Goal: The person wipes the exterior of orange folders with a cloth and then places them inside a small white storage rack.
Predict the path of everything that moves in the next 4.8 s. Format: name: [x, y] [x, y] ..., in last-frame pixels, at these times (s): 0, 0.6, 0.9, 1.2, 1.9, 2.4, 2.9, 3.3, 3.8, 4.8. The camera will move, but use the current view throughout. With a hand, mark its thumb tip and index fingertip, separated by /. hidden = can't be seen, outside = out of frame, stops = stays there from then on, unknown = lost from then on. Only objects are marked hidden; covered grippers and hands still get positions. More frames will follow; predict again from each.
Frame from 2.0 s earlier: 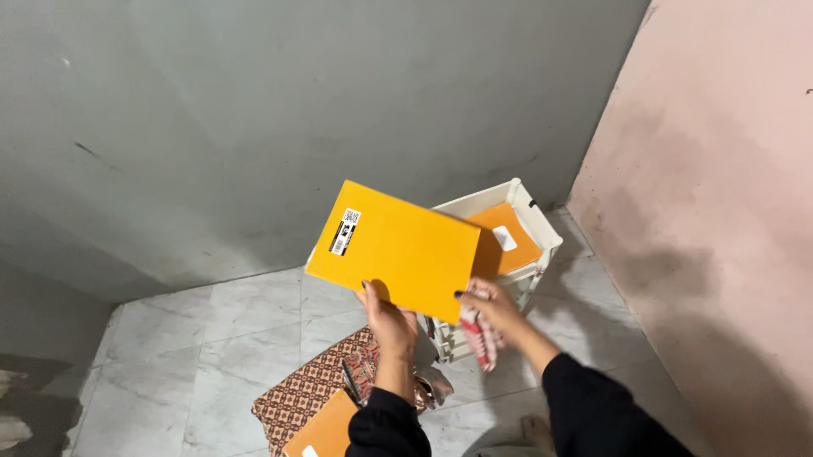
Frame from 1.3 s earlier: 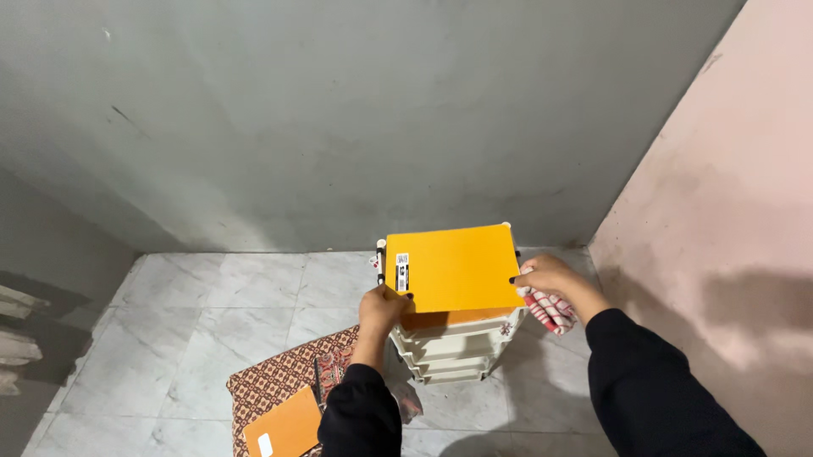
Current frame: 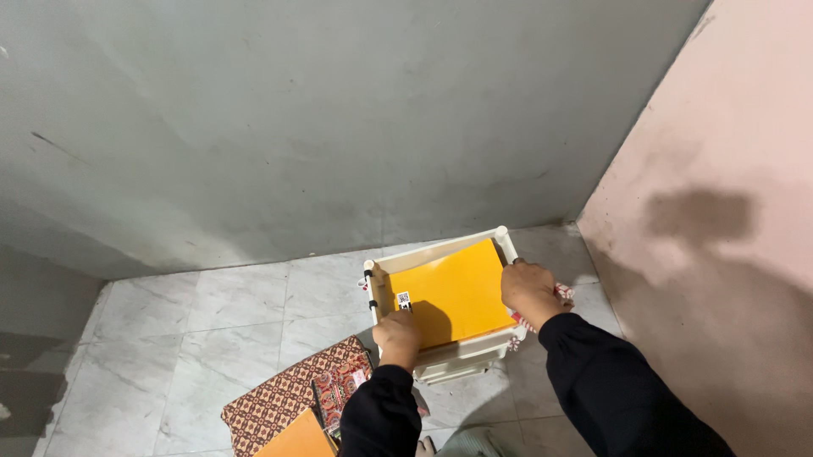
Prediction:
yellow folder with barcode sticker: [450, 296] [448, 302] [451, 300] [448, 301] [453, 301] [453, 299] [455, 303] [464, 332] stops
red and white checked cloth: [559, 297] [536, 289] [537, 301] [532, 305] [561, 275] [543, 290] [552, 296] [513, 281] [393, 409] outside
orange folder with white label: [296, 441] [296, 441] [296, 441] [296, 441] [296, 441] [296, 441] [296, 441] [296, 441] [296, 441] outside
left hand: [408, 326]/[404, 327] [438, 345]/[444, 294] [433, 359]/[441, 301] [442, 350]/[437, 302] [427, 330]/[438, 305] [421, 338]/[438, 306] [434, 351]/[443, 312] [424, 334]/[420, 290] [351, 407]/[325, 372] outside
right hand: [514, 288]/[513, 280] [493, 307]/[491, 303] [496, 318]/[495, 318] [490, 324]/[487, 320] [517, 297]/[518, 294] [506, 317]/[512, 315] [507, 314]/[511, 315] [458, 299]/[451, 296] [362, 381]/[352, 378] outside

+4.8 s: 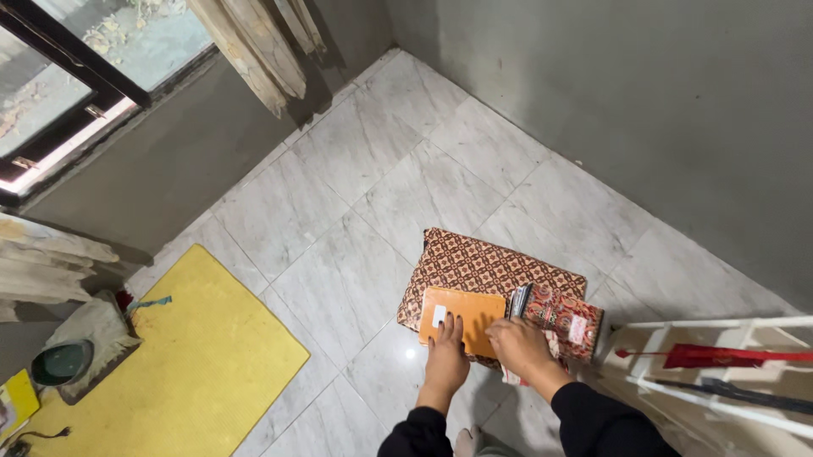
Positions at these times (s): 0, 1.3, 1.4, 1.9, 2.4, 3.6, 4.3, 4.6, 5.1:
red and white checked cloth: [533, 355] [566, 347] [557, 365] [644, 384] [752, 410] outside outside outside outside
orange folder with white label: [462, 321] [472, 324] [472, 331] [534, 314] [595, 308] outside outside outside outside
left hand: [459, 350]/[457, 318] [457, 358]/[448, 324] [453, 358]/[439, 325] [474, 323]/[440, 305] [538, 301]/[562, 288] outside outside outside outside
right hand: [493, 339]/[489, 334] [516, 346]/[513, 341] [528, 344]/[519, 339] [606, 332]/[586, 322] [727, 330]/[709, 299] outside outside outside outside

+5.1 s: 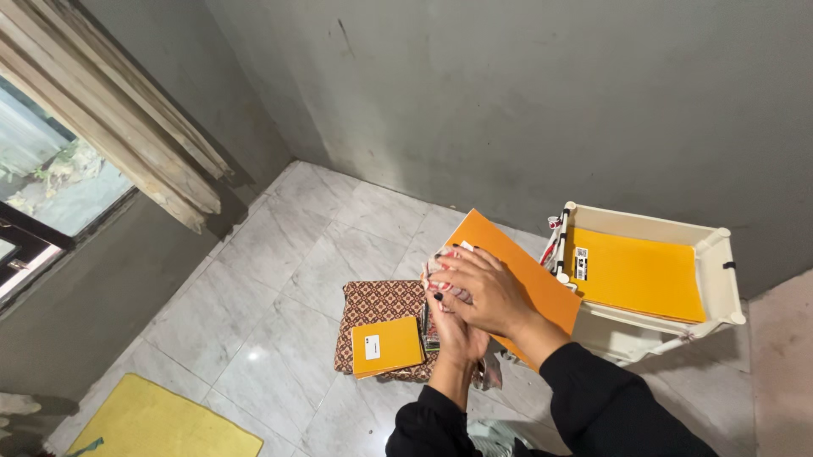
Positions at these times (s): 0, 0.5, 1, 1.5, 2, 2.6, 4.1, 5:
red and white checked cloth: [443, 277] [448, 263] [483, 242] [462, 270] [452, 265] [467, 273] [527, 262] [566, 267]
orange folder with white label: [506, 284] [493, 282] [484, 295] [472, 265] [474, 261] [451, 256] [466, 256] [471, 277]
left hand: [423, 280]/[461, 252] [428, 276]/[461, 255] [433, 283]/[468, 265] [422, 273]/[454, 255] [426, 279]/[460, 256] [409, 277]/[438, 250] [425, 269]/[462, 248] [381, 251]/[420, 257]
right hand: [444, 292]/[437, 273] [446, 283]/[439, 265] [480, 244]/[477, 232] [454, 292]/[453, 269] [445, 297]/[441, 276] [461, 299]/[458, 278] [518, 265]/[525, 245] [554, 282]/[562, 249]

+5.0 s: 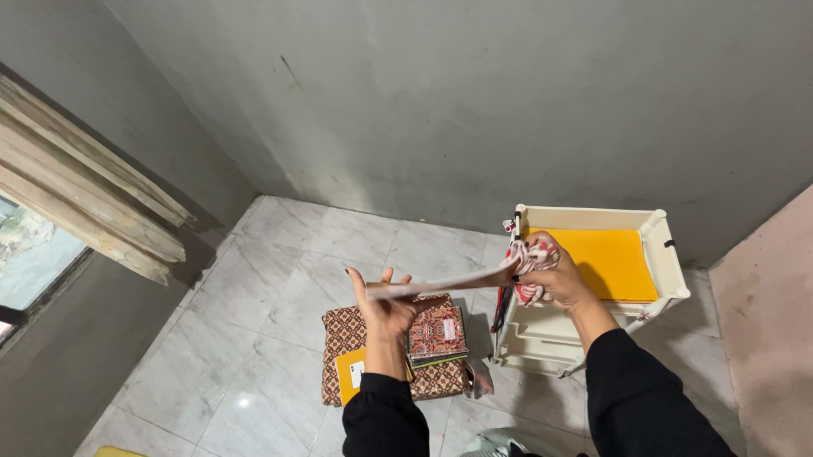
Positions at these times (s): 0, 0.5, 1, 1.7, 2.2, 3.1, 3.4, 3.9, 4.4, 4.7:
red and white checked cloth: [531, 264] [510, 260] [474, 239] [442, 255] [406, 281] [425, 276] [414, 311] [467, 253] [389, 295] [392, 283]
orange folder with white label: [442, 286] [429, 290] [438, 282] [454, 281] [460, 282] [452, 285] [447, 273] [436, 282] [462, 289] [455, 288]
left hand: [350, 272]/[392, 272] [361, 277]/[382, 262] [371, 273]/[393, 248] [378, 275]/[399, 248] [370, 279]/[403, 250] [375, 287]/[396, 260] [369, 284]/[388, 256] [362, 284]/[384, 255] [363, 296]/[398, 265] [380, 293]/[397, 267]
right hand: [521, 279]/[525, 247] [515, 275]/[503, 256] [468, 256]/[486, 223] [443, 276]/[444, 244] [408, 301]/[401, 272] [423, 300]/[420, 272] [410, 337]/[405, 311] [465, 269]/[467, 245] [393, 310]/[381, 284] [392, 304]/[384, 274]

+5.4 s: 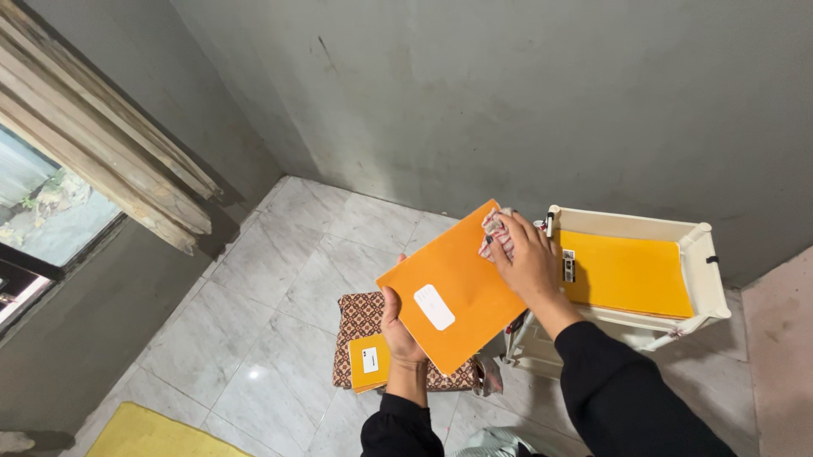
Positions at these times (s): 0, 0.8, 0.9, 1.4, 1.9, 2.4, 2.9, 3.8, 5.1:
red and white checked cloth: [498, 232] [438, 302] [455, 288] [436, 256] [475, 266] [437, 269] [499, 248] [515, 262] [526, 263]
orange folder with white label: [462, 286] [445, 275] [441, 275] [463, 305] [450, 309] [458, 307] [436, 308] [444, 299] [449, 294]
left hand: [385, 285]/[406, 257] [369, 285]/[387, 256] [367, 287]/[384, 258] [428, 284]/[430, 274] [414, 289]/[418, 281] [418, 290]/[420, 279] [394, 289]/[398, 279] [379, 282]/[361, 267] [432, 260]/[432, 259]
right hand: [493, 245]/[501, 217] [438, 323]/[431, 299] [460, 305]/[455, 286] [444, 265]/[437, 249] [465, 266]/[463, 250] [432, 277]/[430, 257] [509, 227]/[503, 224] [503, 252]/[503, 229] [512, 274]/[511, 248]

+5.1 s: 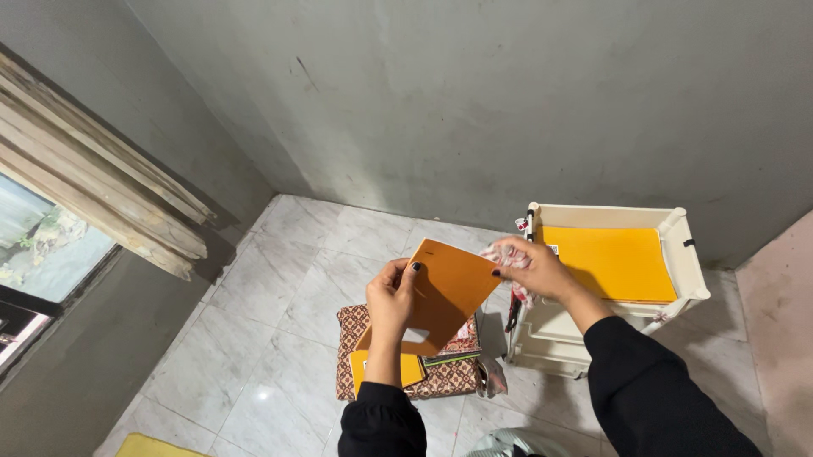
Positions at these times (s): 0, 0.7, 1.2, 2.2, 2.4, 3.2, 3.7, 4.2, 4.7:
red and white checked cloth: [508, 259] [481, 255] [455, 242] [496, 271] [487, 273] [483, 280] [462, 261] [508, 300] [449, 267]
orange folder with white label: [436, 296] [433, 298] [434, 304] [436, 298] [456, 305] [450, 312] [449, 307] [435, 302] [441, 311]
left hand: [414, 264]/[415, 263] [413, 266]/[413, 265] [423, 269]/[422, 267] [390, 266]/[391, 259] [410, 269]/[390, 245] [421, 265]/[421, 262] [429, 267]/[427, 264] [393, 261]/[392, 259] [425, 268]/[424, 265]
right hand: [495, 271]/[492, 246] [468, 265]/[471, 243] [445, 255]/[450, 227] [482, 260]/[485, 241] [474, 271]/[475, 243] [472, 283]/[468, 262] [456, 256]/[453, 233] [499, 293]/[495, 274] [443, 267]/[443, 244]

